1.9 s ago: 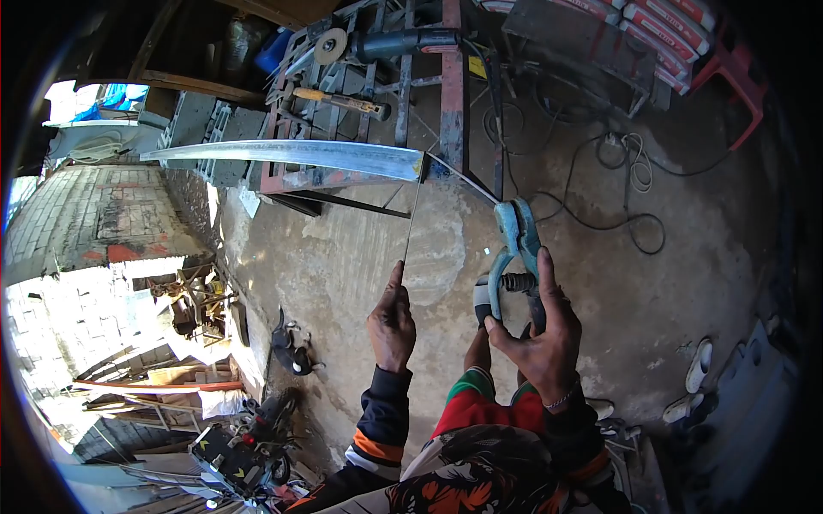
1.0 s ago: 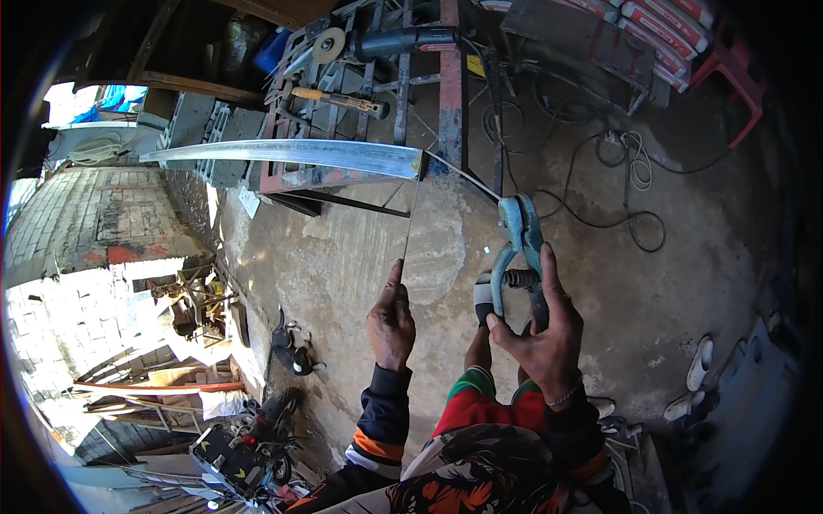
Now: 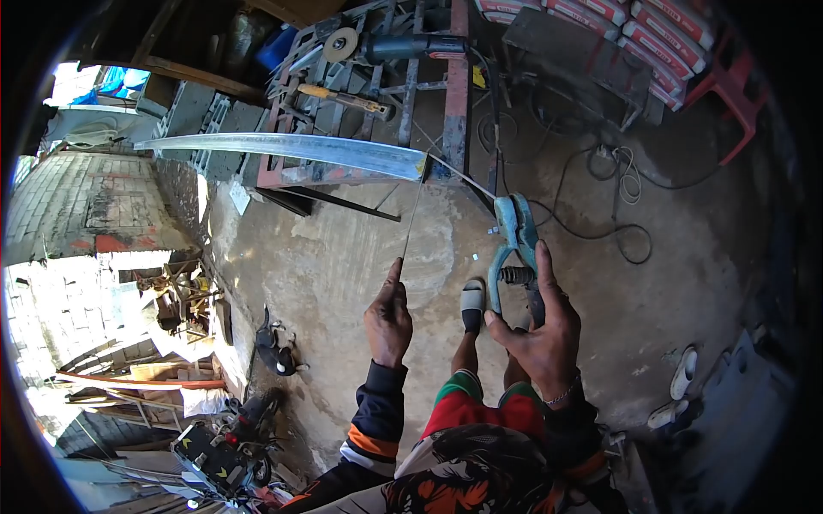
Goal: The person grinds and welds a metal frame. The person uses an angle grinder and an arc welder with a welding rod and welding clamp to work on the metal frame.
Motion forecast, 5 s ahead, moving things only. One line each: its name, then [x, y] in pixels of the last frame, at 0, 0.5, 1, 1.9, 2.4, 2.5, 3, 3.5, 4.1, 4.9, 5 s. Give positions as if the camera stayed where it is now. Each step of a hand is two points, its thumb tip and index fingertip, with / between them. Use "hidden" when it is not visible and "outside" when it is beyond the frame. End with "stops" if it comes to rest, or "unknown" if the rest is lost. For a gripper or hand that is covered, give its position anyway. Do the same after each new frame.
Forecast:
teal welding clamp with electrode: [517, 239] [533, 237] [511, 229] [490, 210] [501, 221] [499, 218] [503, 227] [506, 225] [522, 244] [513, 242] [513, 242]
right hand: [499, 320]/[548, 243] [500, 321]/[553, 247] [510, 329]/[549, 236] [511, 306]/[523, 207] [511, 313]/[536, 222] [512, 310]/[531, 218] [516, 317]/[536, 230] [515, 313]/[538, 227] [497, 321]/[546, 252] [490, 317]/[536, 250] [490, 318]/[537, 251]

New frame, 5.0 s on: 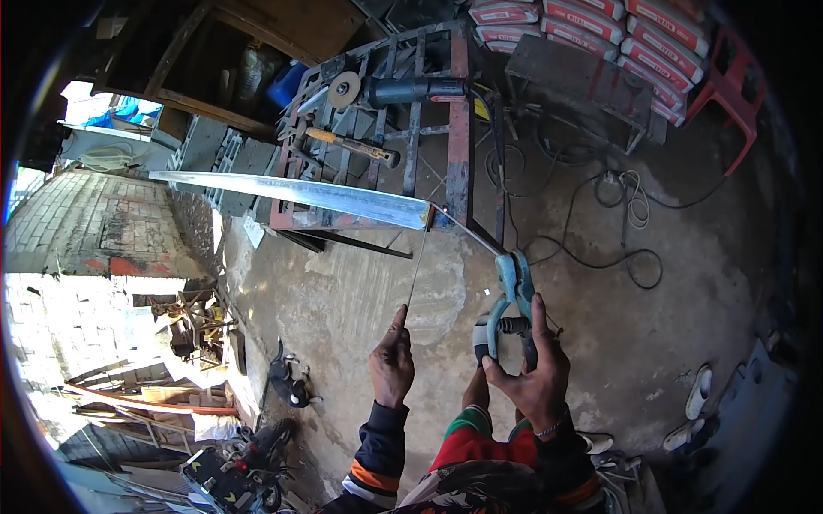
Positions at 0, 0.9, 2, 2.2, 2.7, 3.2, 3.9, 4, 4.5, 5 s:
teal welding clamp with electrode: [514, 290] [521, 288] [524, 288] [517, 289] [531, 280] [473, 252] [368, 223] [407, 235] [413, 231] [488, 202]
thin loose welding rod: [417, 269] [414, 269] [412, 268] [412, 268] [412, 267] [410, 287] [419, 269] [418, 267] [415, 285] [314, 277]
left hand: [400, 339]/[402, 310] [400, 338]/[399, 310] [397, 334]/[395, 309] [396, 336]/[394, 310] [398, 333]/[396, 308] [400, 330]/[399, 307] [404, 332]/[403, 307] [406, 334]/[404, 309] [403, 348]/[400, 323] [348, 343]/[339, 311]
right hand: [492, 364]/[538, 299] [493, 363]/[540, 297] [497, 360]/[545, 294] [496, 360]/[546, 294] [506, 356]/[555, 289] [509, 359]/[510, 242] [461, 332]/[394, 192] [486, 327]/[434, 210] [490, 340]/[450, 205] [519, 313]/[522, 200]

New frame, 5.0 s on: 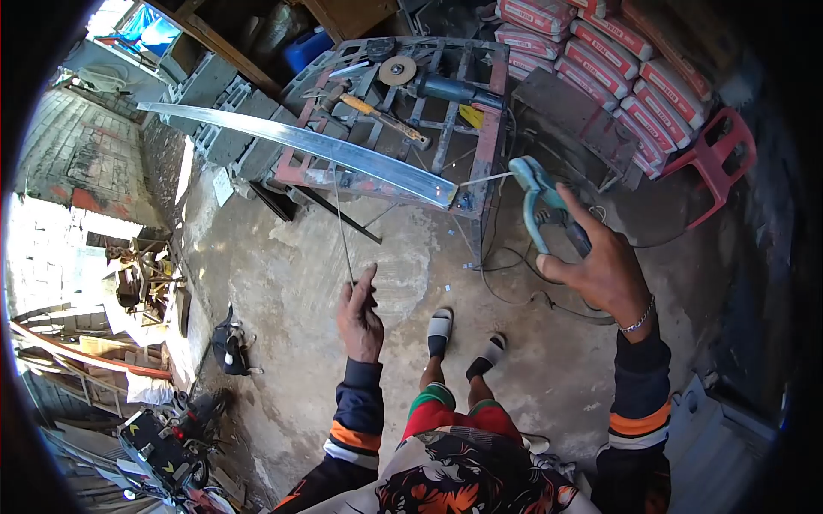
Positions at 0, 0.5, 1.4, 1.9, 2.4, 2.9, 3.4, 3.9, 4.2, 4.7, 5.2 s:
teal welding clamp with electrode: [539, 193] [484, 202] [532, 230] [493, 224] [479, 189] [532, 235] [557, 307] [552, 316] [553, 313] [545, 306] [522, 279]
thin loose welding rod: [342, 227] [379, 129] [394, 126] [396, 120] [399, 119] [396, 123] [437, 251] [431, 244] stops
long galvanized metal bar: [316, 144] [315, 143] [330, 152] [323, 148] [323, 148] [325, 149] [339, 152] stops
left hand: [361, 297]/[361, 264] [380, 188]/[378, 143] [380, 189]/[380, 153] [378, 189]/[378, 153] [379, 191]/[380, 154] [380, 186]/[381, 150] [405, 308]/[413, 275] [407, 307]/[411, 277] [409, 304]/[412, 276] [410, 307]/[413, 278] [413, 311]/[413, 278]
right hand: [548, 273]/[559, 197] [515, 284]/[515, 192] [522, 318]/[563, 234] [503, 314]/[523, 224] [501, 290]/[514, 186] [509, 320]/[562, 244] [512, 354]/[567, 317] [518, 364]/[568, 323] [516, 365]/[565, 320] [510, 359]/[558, 312] [488, 330]/[540, 286]

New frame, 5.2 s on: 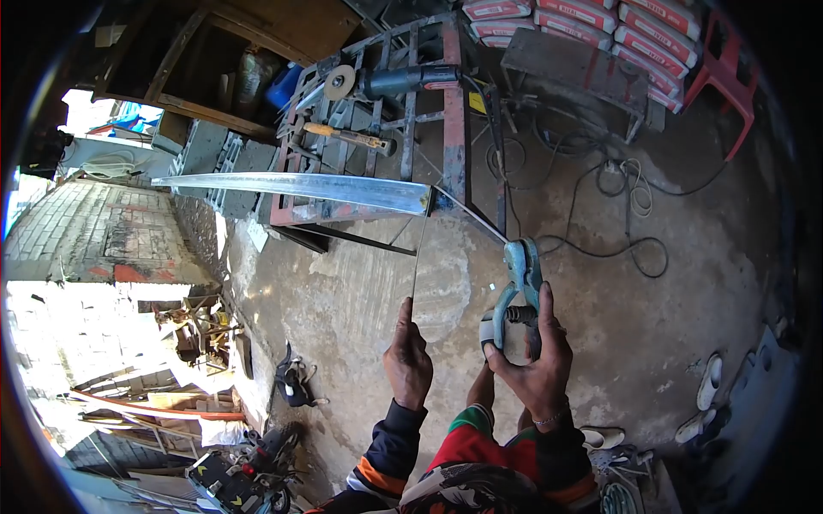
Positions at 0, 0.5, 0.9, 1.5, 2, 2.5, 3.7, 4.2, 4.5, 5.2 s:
teal welding clamp with electrode: [522, 280] [516, 275] [515, 273] [511, 276] [509, 279] [508, 286] [500, 290] [503, 288] stops
right hand: [490, 350]/[546, 285] [489, 347]/[542, 280] [494, 347]/[542, 279] [482, 346]/[535, 282] [485, 351]/[534, 287] [479, 350]/[529, 293] stops

